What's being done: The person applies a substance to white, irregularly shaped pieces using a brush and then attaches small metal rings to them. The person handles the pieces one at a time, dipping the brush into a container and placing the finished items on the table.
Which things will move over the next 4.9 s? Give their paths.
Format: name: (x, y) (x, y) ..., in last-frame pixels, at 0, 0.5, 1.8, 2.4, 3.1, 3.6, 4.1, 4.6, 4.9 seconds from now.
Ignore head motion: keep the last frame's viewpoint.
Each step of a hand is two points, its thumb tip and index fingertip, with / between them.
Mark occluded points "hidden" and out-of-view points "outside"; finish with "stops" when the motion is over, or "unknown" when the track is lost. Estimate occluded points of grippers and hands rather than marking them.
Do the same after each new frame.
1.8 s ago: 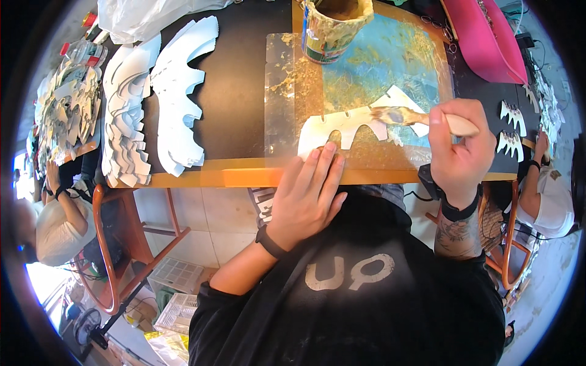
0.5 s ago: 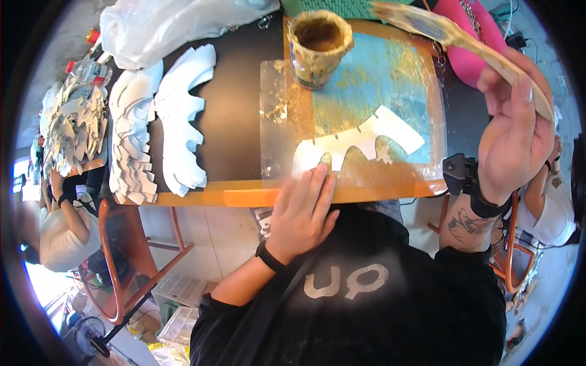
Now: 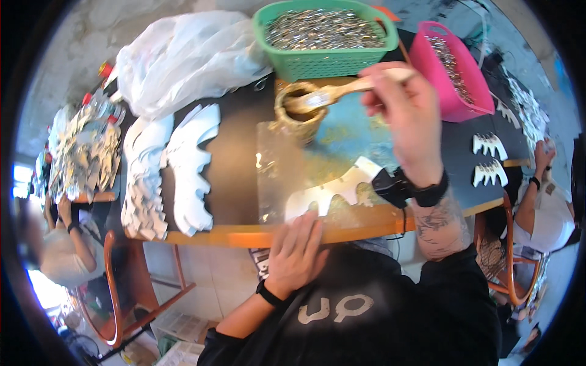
small oval metal ring: hidden hidden (421, 128) (348, 238) (344, 175) (341, 177) stops
small oval metal ring: hidden hidden hidden hidden hidden hidden (330, 242) (343, 223) (365, 158)
left hand: (322, 252)/(319, 223) (297, 248)/(299, 242) (330, 253)/(330, 248) (346, 239)/(343, 234) (329, 249)/(328, 244) (318, 253)/(319, 248) (322, 240)/(317, 233) (340, 229)/(336, 222) (316, 239)/(309, 228)
right hand: (374, 72)/(364, 76) (465, 90)/(466, 87) (428, 130)/(427, 131) (358, 243)/(352, 236) (347, 168)/(344, 163) (377, 196)/(348, 182) (359, 223)/(353, 211) (350, 225)/(343, 217) (373, 161)/(369, 153)

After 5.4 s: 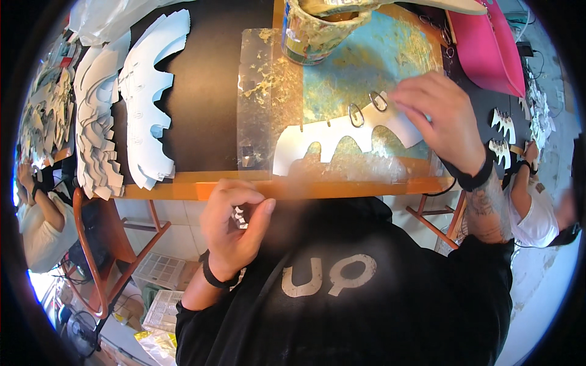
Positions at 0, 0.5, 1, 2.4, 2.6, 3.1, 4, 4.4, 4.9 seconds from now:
small oval metal ring: hidden hidden hidden outside (446, 66) (434, 128) (332, 117) (329, 122) (329, 122)
left hand: (269, 201)/(259, 197) (268, 198)/(257, 198) (260, 200)/(249, 204) (288, 216)/(276, 222) (269, 224)/(260, 232) (322, 211)/(315, 207) (346, 216)/(342, 185) (341, 216)/(336, 177) (333, 218)/(332, 186)
right hand: (407, 108)/(397, 94) (415, 129)/(386, 109) (448, 84)/(446, 61) outside (453, 66)/(452, 59) (434, 129)/(431, 121) (341, 110)/(345, 99) (375, 149)/(341, 128) (380, 144)/(362, 120)

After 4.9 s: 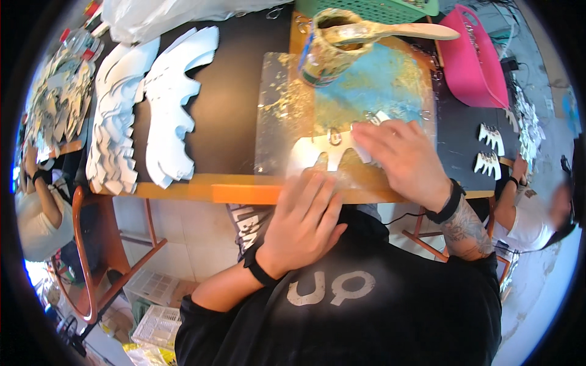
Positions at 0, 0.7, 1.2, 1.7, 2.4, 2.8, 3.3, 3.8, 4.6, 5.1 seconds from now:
white notched piece: (351, 141) (351, 141) (351, 141) (351, 141) (351, 141) (353, 140) (347, 137) (446, 153) (499, 116) (499, 116)
small oval metal ring: hidden hidden (410, 117) (311, 140) (312, 140) (314, 139) (314, 139) hidden hidden hidden
left hand: (337, 226)/(336, 194) (349, 195)/(331, 148) (345, 202)/(333, 160) (299, 213)/(300, 210) (299, 219)/(290, 221) (289, 225)/(281, 227) (289, 231)/(283, 233) (297, 238)/(295, 239) (272, 245)/(275, 248) (182, 151)/(165, 150)
right hand: (378, 156)/(363, 134) (431, 120)/(433, 113) (416, 117)/(417, 111) (328, 133)/(329, 128) (346, 164)/(321, 144) (403, 141)/(416, 133) (397, 129)/(390, 120) (479, 150)/(479, 139) (519, 146)/(514, 137) (454, 172)/(447, 168)

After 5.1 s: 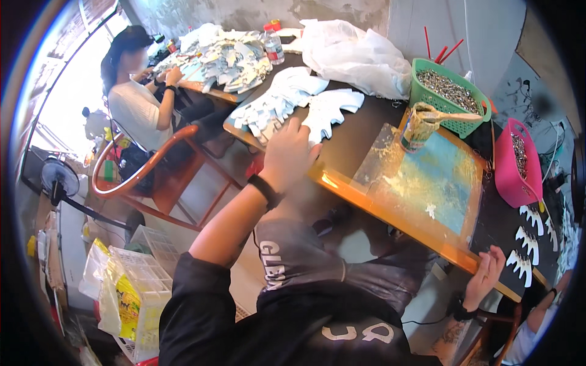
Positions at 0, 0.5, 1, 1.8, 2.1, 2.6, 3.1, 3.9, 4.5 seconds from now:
wooden glue brush: (449, 116) (449, 116) (449, 116) (450, 119) (496, 101) (471, 127) (485, 119) (487, 128) (503, 101)
white notched piece: (325, 110) (329, 108) (387, 157) (416, 200) stops
left hand: (315, 146)/(306, 138) (315, 133)/(315, 121) (360, 148)/(374, 142) (419, 148)/(409, 120) (417, 151)/(409, 126) (407, 152)/(413, 120) (406, 155)/(409, 122) (411, 149)/(407, 118) (386, 193)/(390, 166)
right hand: (487, 258)/(482, 257) (473, 251)/(476, 249) (432, 222)/(461, 185) (460, 130)/(461, 117) (528, 112)/(516, 100) (468, 134)/(466, 126) (488, 129)/(484, 118) (492, 129)/(487, 125) (541, 126)/(527, 107)

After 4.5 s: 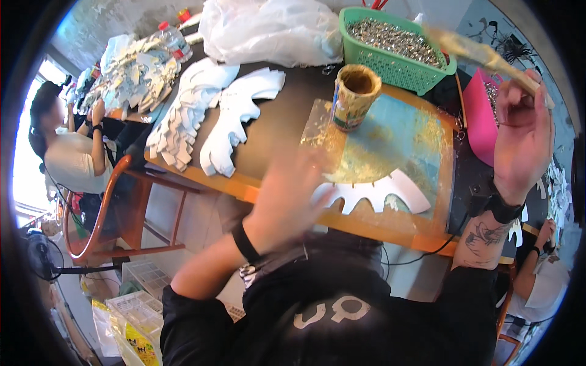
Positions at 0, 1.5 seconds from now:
wooden glue brush: (485, 59) (366, 187)
left hand: (329, 193)/(326, 161) (359, 256)/(365, 223)
right hand: (542, 98)/(519, 66) (381, 189)/(383, 180)

